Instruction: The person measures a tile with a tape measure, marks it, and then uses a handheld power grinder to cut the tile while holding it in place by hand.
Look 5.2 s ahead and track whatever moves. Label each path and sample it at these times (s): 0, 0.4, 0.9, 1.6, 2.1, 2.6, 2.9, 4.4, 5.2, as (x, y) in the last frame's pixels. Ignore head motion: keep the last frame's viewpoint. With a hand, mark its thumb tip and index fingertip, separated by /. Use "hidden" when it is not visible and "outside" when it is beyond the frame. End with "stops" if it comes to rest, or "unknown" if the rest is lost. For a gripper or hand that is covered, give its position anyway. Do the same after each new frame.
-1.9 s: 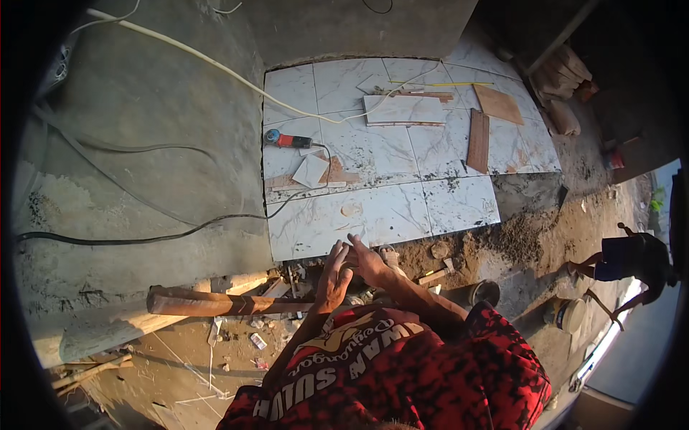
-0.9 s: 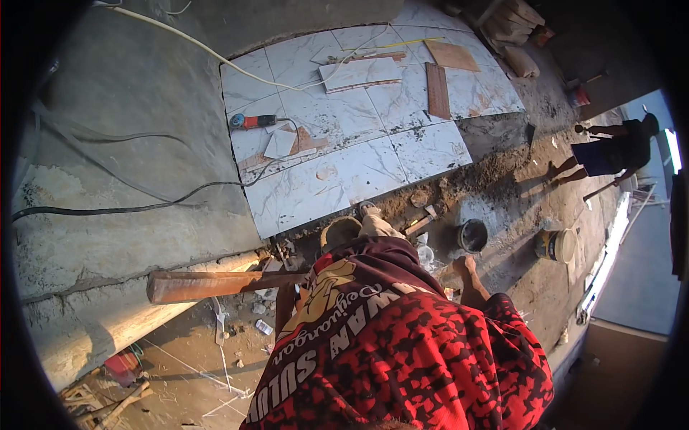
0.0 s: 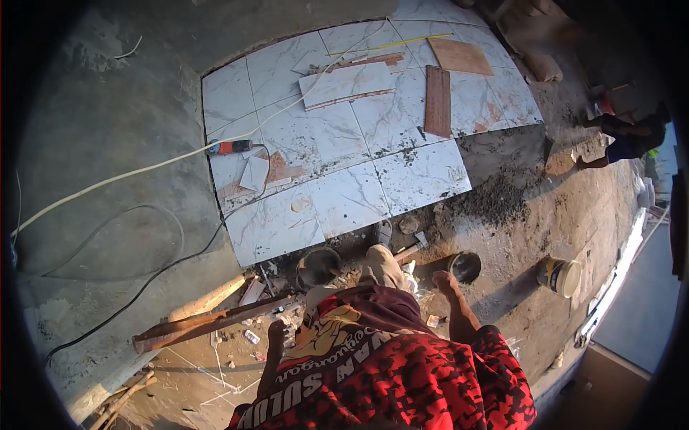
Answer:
long kinked yellow measuring tape: (396, 43) (396, 43) (396, 43) (396, 43) (365, 41) (404, 103) (403, 191) (297, 226) (294, 235)
left hand: (276, 318)/(282, 322) (332, 207)/(328, 207) (322, 121)/(310, 119) (315, 115)/(302, 117) (318, 116)/(306, 119) (316, 113)/(302, 113) (342, 146)/(345, 148) (387, 297)/(386, 288) (269, 217)/(252, 208)
right hand: (433, 278)/(431, 274) (437, 213)/(435, 211) (410, 156)/(407, 152) (365, 52)/(363, 48) (375, 51)/(376, 49) (396, 92)/(390, 89) (382, 181)/(374, 172) (296, 144)/(298, 140) (277, 191)/(277, 190)

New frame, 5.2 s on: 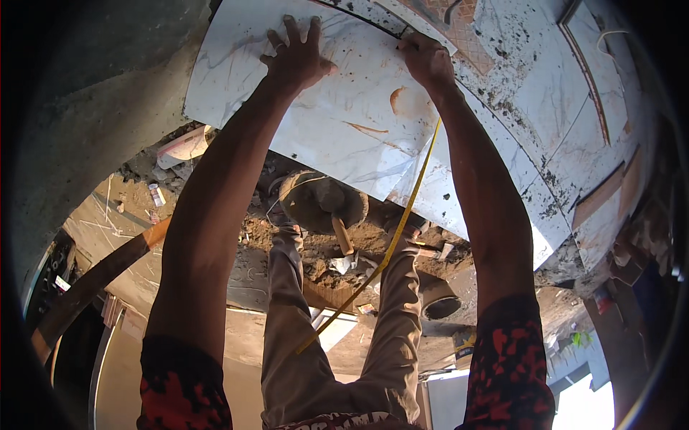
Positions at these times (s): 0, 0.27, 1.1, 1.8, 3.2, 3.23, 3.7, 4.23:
long kinked yellow measuring tape: (398, 234) (399, 228) (398, 231) (396, 231) (399, 230) (400, 230) (403, 243) (393, 280)
right hand: (405, 44)/(402, 41) (408, 42)/(404, 42) (409, 45)/(405, 43) (408, 44)/(406, 44) (409, 44)/(405, 56) (408, 44)/(405, 55) (380, 80)/(374, 81) (408, 201)/(406, 200)

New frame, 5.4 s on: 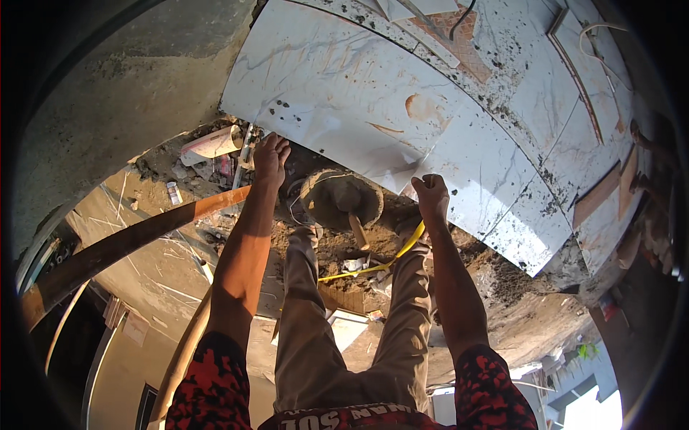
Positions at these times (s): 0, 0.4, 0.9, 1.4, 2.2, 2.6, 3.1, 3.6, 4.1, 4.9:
white marble-patterned tile with round stain: (339, 91) (339, 91) (339, 91) (339, 91) (339, 91) (339, 91) (339, 91) (339, 91) (339, 91) (355, 118)
long kinked yellow measuring tape: (390, 263) (387, 263) (388, 260) (396, 226) (398, 223) (395, 213) (395, 212) (399, 210) (400, 209) (424, 215)
left hand: (274, 132)/(277, 132) (274, 123)/(282, 123) (276, 125)/(284, 124) (296, 134)/(299, 132) (287, 129)/(291, 122) (285, 131)/(288, 122) (284, 130)/(288, 122) (285, 123)/(291, 118) (286, 123)/(289, 114) (263, 124)/(268, 113)
right hand: (414, 181)/(423, 181) (406, 185)/(414, 182) (408, 182)/(414, 178) (446, 132)/(462, 124) (471, 93)/(476, 99) (468, 92)/(468, 96) (475, 95)/(473, 91) (476, 87)/(477, 87) (470, 88)/(471, 91) (481, 156)/(477, 158)

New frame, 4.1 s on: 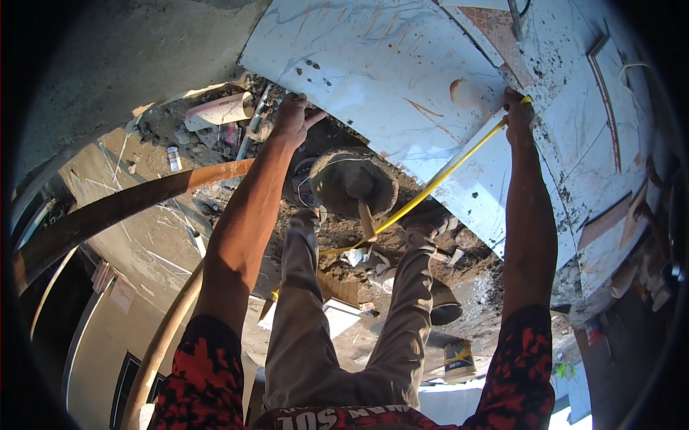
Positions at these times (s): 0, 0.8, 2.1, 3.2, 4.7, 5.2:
white marble-patterned tile with round stain: (374, 64) (379, 95) (505, 209) (526, 225) (419, 324) (408, 337)
long kinked yellow measuring tape: (415, 202) (448, 213) (417, 259) (354, 298) (329, 337) (345, 341)
left hand: (306, 93)/(310, 84) (279, 91)/(286, 82) (559, 177)/(545, 160) (627, 222)/(610, 195) (472, 316)/(464, 306) (443, 333)/(443, 322)
right hand: (505, 89)/(505, 92) (515, 160)/(510, 162) (414, 248)/(406, 242) (363, 261)/(356, 250) (345, 336)/(335, 325) (359, 341)/(348, 331)

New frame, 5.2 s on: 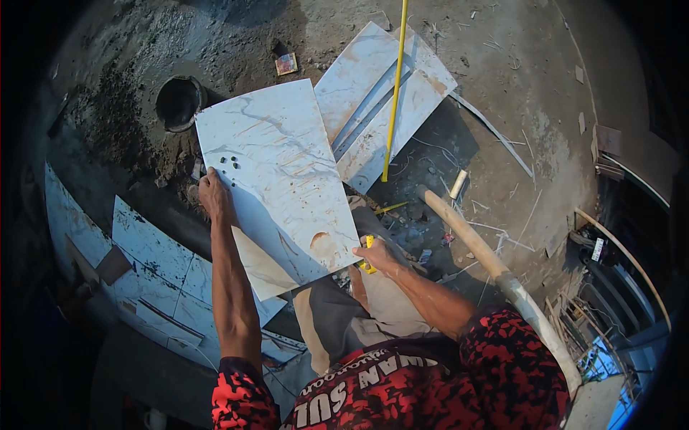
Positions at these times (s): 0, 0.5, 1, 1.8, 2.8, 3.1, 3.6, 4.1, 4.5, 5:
white marble-patterned tile with round stain: (280, 183) (292, 176) (279, 174) (343, 154) (355, 146) (355, 146) stops
long kinked yellow measuring tape: (369, 253) (380, 242) (364, 220) (362, 275) (318, 260) (320, 258) (322, 254) (328, 255) (365, 238) (351, 201)
short straight yellow measuring tape strip: (397, 86) (397, 86) (381, 115) (430, 196) (403, 205) (406, 202) (406, 196) (414, 196) (428, 147) (428, 147)
left hand: (213, 166)/(220, 177) (244, 142)/(245, 135) (230, 203)/(231, 190) (286, 174)/(290, 173) (313, 160)/(314, 159) (314, 172)/(312, 170) (321, 196)/(317, 192) (307, 226)/(305, 223) (363, 244)/(360, 229) (341, 204)/(336, 205)
right hand: (355, 249)/(362, 244) (370, 230)/(369, 226) (382, 186)/(387, 184) (394, 268)/(395, 270) (357, 262)/(357, 265) (359, 259)/(360, 262) (360, 253)/(359, 257) (363, 256)/(364, 260) (383, 222)/(379, 222) (378, 185)/(377, 182)

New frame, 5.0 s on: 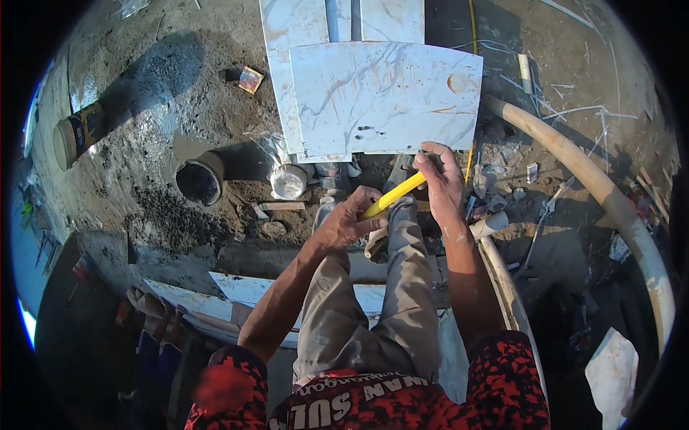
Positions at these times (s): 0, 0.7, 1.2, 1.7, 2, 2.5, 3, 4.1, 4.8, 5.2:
long kinked yellow measuring tape: (393, 197) (332, 91) (348, 47) (349, 48) (349, 48) (346, 51) (344, 52) (347, 51) (338, 140) (344, 153)
left hand: (381, 209)/(380, 207) (251, 118)/(253, 123) (278, 52)/(277, 50) (273, 56)/(272, 54) (273, 57)/(271, 56) (282, 55)/(280, 54) (282, 56)/(278, 55) (278, 56)/(276, 58) (271, 143)/(269, 143) (293, 155)/(289, 154)
right hand: (417, 159)/(417, 151) (425, 68)/(425, 65) (430, 58)/(437, 52) (428, 55)/(432, 51) (429, 58)/(430, 55) (430, 61)/(431, 58) (431, 60)/(432, 58) (429, 60)/(429, 57) (413, 143)/(416, 138) (424, 156)/(426, 151)

